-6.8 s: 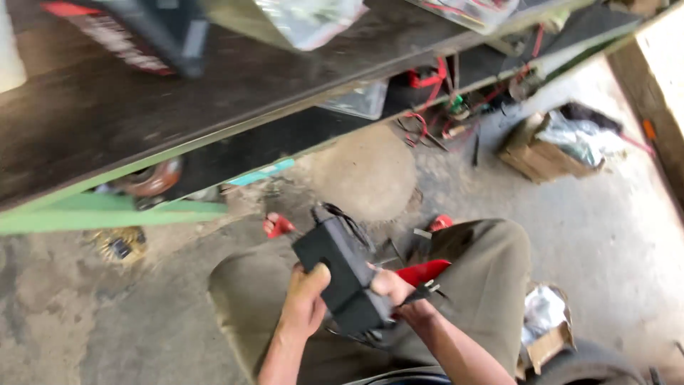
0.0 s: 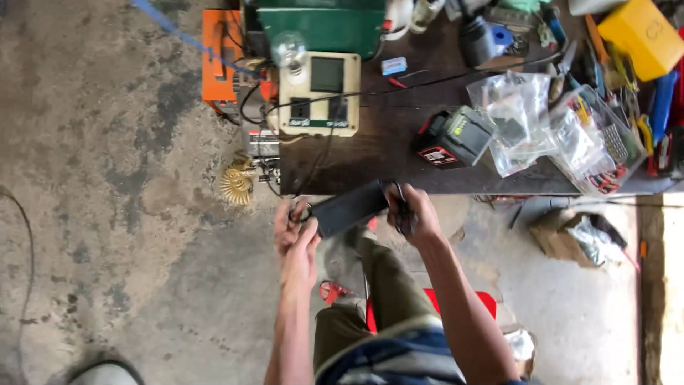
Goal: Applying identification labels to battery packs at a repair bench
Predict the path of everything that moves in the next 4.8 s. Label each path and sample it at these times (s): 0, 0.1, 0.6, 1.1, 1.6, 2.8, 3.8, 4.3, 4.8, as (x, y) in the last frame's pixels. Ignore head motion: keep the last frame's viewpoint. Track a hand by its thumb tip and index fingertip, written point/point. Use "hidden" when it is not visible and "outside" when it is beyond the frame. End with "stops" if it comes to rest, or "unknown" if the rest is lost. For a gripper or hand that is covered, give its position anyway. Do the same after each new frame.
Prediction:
black charger brick with cables: (348, 210) (351, 200) (362, 179) (362, 181) (362, 181) (360, 183) (375, 181) (364, 221) (368, 251)
thin black cord with plug: (336, 113) (336, 113) (336, 113) (329, 115) (225, 165) hidden hidden hidden hidden
left hand: (314, 221)/(286, 201) (318, 208)/(302, 198) (326, 185)/(310, 181) (343, 104)/(336, 100) (222, 157)/(218, 151) (276, 186)/(277, 171) (362, 207)/(366, 173) (378, 210)/(359, 200) (289, 143)/(337, 156)
right hand: (398, 186)/(393, 200) (394, 174)/(390, 184) (389, 178)/(399, 163) (386, 169)/(399, 169) (390, 168)/(402, 169) (388, 170)/(398, 173) (399, 165)/(406, 177) (360, 259)/(380, 235) (391, 283)/(401, 267)

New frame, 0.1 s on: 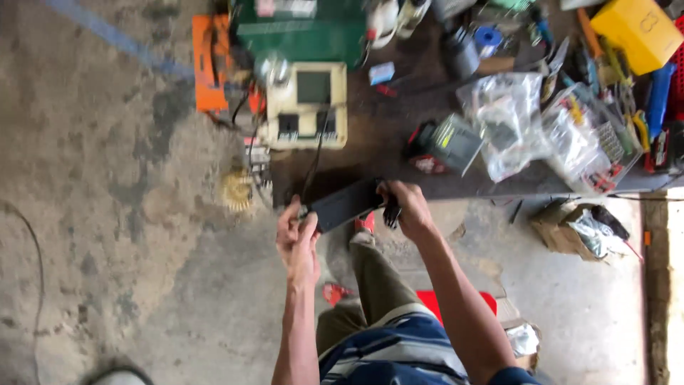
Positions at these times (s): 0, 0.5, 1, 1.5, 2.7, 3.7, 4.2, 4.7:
black charger brick with cables: (344, 206) (354, 184) (354, 187) (354, 186) (352, 188) (368, 185) (356, 228) (359, 261)
thin black cord with plug: (325, 125) (325, 125) (317, 123) (214, 183) hidden hidden hidden hidden
left hand: (311, 216)/(295, 206) (319, 192)/(303, 188) (330, 111)/(324, 107) (210, 175)/(206, 168) (269, 195)/(269, 179) (354, 214)/(356, 181) (368, 219)/(350, 207) (277, 155)/(326, 165)
right hand: (386, 178)/(382, 188) (381, 183)/(391, 166) (377, 174)/(390, 173) (381, 173)/(394, 173) (380, 174)/(390, 177) (390, 169)/(398, 179) (352, 267)/(373, 240) (382, 293)/(393, 274)

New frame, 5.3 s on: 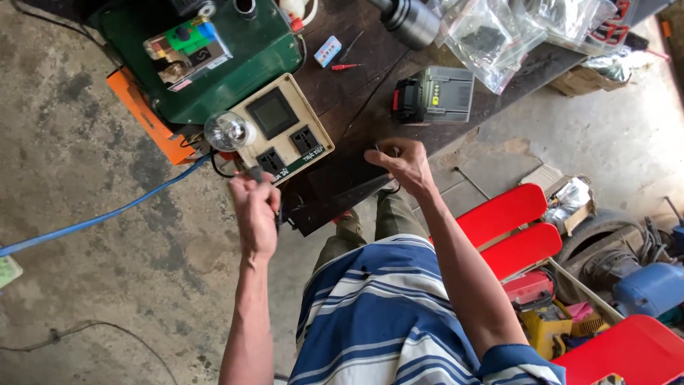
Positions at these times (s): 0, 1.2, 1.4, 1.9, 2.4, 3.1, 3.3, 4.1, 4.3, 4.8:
black charger brick with cables: (342, 173) (351, 177) (353, 174) (353, 173) (348, 176) (354, 165) stops
left hand: (270, 188)/(261, 177) (295, 140)/(296, 153) (299, 141)/(296, 160) (300, 136)/(299, 152) (302, 136)/(296, 148) (243, 172)/(236, 169) (250, 171)/(238, 164) (413, 195)/(437, 170) (426, 185)/(425, 183) (437, 180)/(429, 174)
right hand: (369, 157)/(380, 154) (375, 179)/(381, 182) (376, 178)/(382, 182) (375, 179)/(382, 182) (402, 166)/(401, 179) (481, 170)/(460, 168) (487, 168)/(463, 163) (449, 179)/(442, 170) (464, 183)/(460, 170) (577, 206)/(566, 217)

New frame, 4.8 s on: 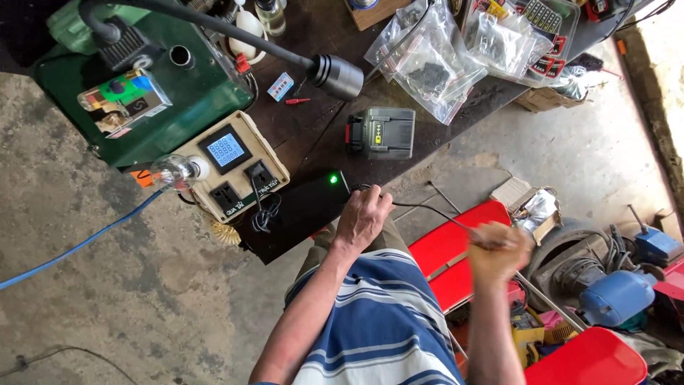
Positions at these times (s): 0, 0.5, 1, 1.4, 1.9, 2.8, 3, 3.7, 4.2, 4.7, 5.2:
black battery pack with red latch: (381, 134) (381, 134) (381, 134) (382, 143) (368, 143) stops
left hand: (394, 206)/(386, 201) (383, 200)/(379, 201) (372, 166)/(360, 106) (361, 160)/(390, 122) (348, 160)/(338, 128) (323, 247)/(317, 239) (317, 252)/(311, 243) (302, 264)/(294, 256) (301, 263)/(293, 254) (336, 236)/(324, 208) (343, 224)/(330, 187)
right hand: (522, 231)/(514, 241) outside (460, 240)/(455, 224) (452, 218)/(450, 210) (431, 172)/(435, 168) (382, 144)/(395, 151) (385, 143)/(395, 148) (387, 144)/(393, 148) (385, 150)/(398, 151) (388, 146)/(399, 147) (442, 179)/(444, 192)

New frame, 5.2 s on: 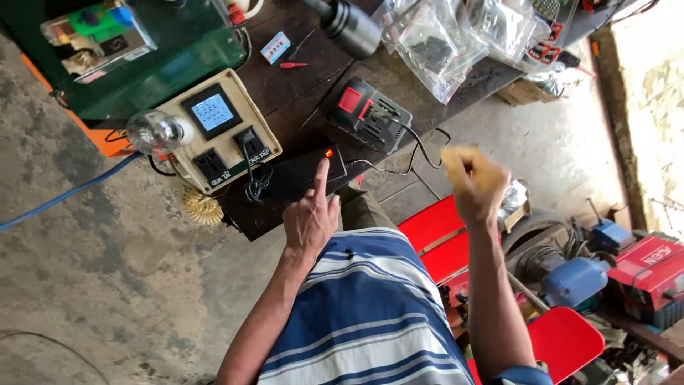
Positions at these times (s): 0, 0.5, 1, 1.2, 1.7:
left hand: (337, 201)/(325, 160) (335, 190)/(323, 160) (303, 231)/(290, 223) (294, 218)/(262, 192) (292, 197)/(264, 171)
right hand: (442, 157)/(442, 170) (391, 233)/(393, 235) (367, 160)/(420, 110) (368, 152)/(403, 103) (372, 158)/(389, 114)

